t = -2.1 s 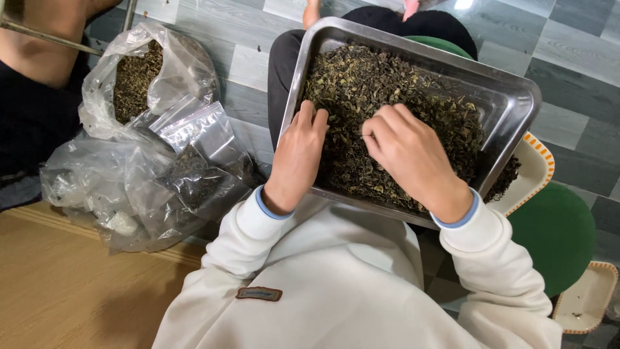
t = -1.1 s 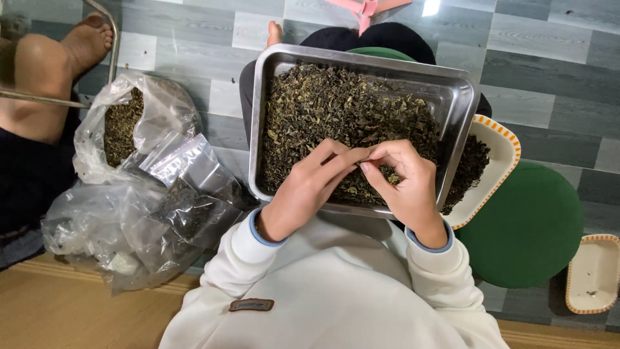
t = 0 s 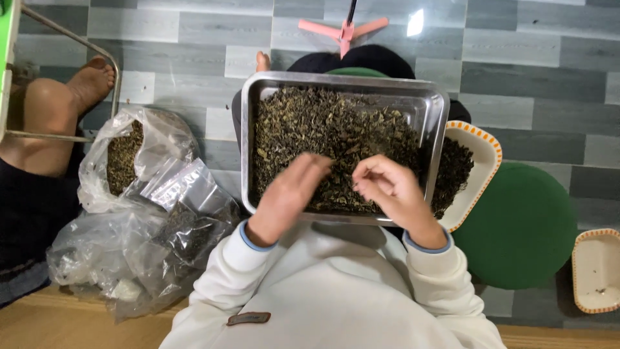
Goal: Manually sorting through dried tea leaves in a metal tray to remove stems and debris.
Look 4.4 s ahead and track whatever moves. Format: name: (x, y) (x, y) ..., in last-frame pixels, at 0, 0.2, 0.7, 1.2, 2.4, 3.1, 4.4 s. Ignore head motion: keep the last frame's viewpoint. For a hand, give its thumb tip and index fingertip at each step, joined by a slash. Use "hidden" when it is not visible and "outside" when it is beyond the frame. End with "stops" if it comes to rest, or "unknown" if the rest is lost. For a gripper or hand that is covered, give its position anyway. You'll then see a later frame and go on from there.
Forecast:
small dark tea stem: (356, 182) (372, 174) (371, 178) hidden (431, 174) hidden hidden
left hand: (324, 171)/(332, 164) (328, 171)/(327, 160) (376, 189)/(364, 180) (376, 188)/(374, 177) (325, 137)/(318, 133) (285, 168)/(288, 160) (275, 162)/(276, 159)
right hand: (360, 183)/(354, 176) (378, 176)/(370, 170) (379, 181)/(373, 170) (379, 181)/(364, 180) (438, 169)/(433, 173) (323, 99)/(317, 92) (295, 150)/(293, 148)

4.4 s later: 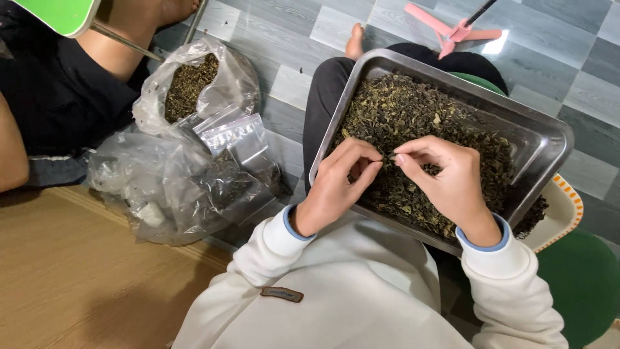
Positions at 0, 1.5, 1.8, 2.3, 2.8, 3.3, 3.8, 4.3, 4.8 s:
small dark tea stem: (388, 157) (434, 178) (432, 185) (427, 195) (556, 238) hidden hidden hidden hidden
left hand: (380, 159)/(382, 157) (403, 176)/(414, 170) (414, 187)/(423, 183) (419, 193)/(421, 193) (367, 80)/(372, 80) (367, 83)/(372, 88) (377, 129)/(375, 132) (381, 163)/(384, 153) (382, 164)/(384, 156)
right hand: (401, 153)/(398, 150) (429, 175)/(429, 168) (421, 186)/(413, 166) (433, 201)/(432, 188) (560, 241)/(559, 233) (560, 243)/(561, 233) (457, 191)/(462, 182) (425, 161)/(428, 157) (426, 161)/(428, 157)

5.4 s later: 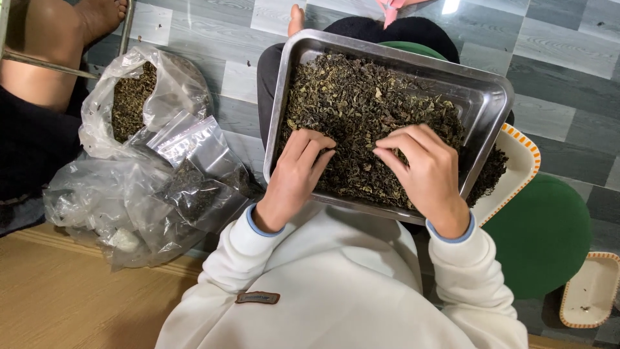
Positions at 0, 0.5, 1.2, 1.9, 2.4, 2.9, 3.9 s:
small dark tea stem: hidden (343, 157) (351, 159) (356, 170) (356, 170) (362, 173) (512, 194)
left hand: (333, 150)/(334, 145) (340, 158)/(342, 150) (346, 161)/(347, 155) (352, 177)/(349, 171) (354, 176)/(351, 172) (360, 175)/(359, 174) (347, 172)/(342, 174)
right hand: (378, 147)/(379, 144) (349, 162)/(348, 158) (353, 161)/(354, 160) (360, 171)/(365, 169) (361, 168)/(367, 167) (368, 173)/(374, 171) (513, 197)/(523, 199)

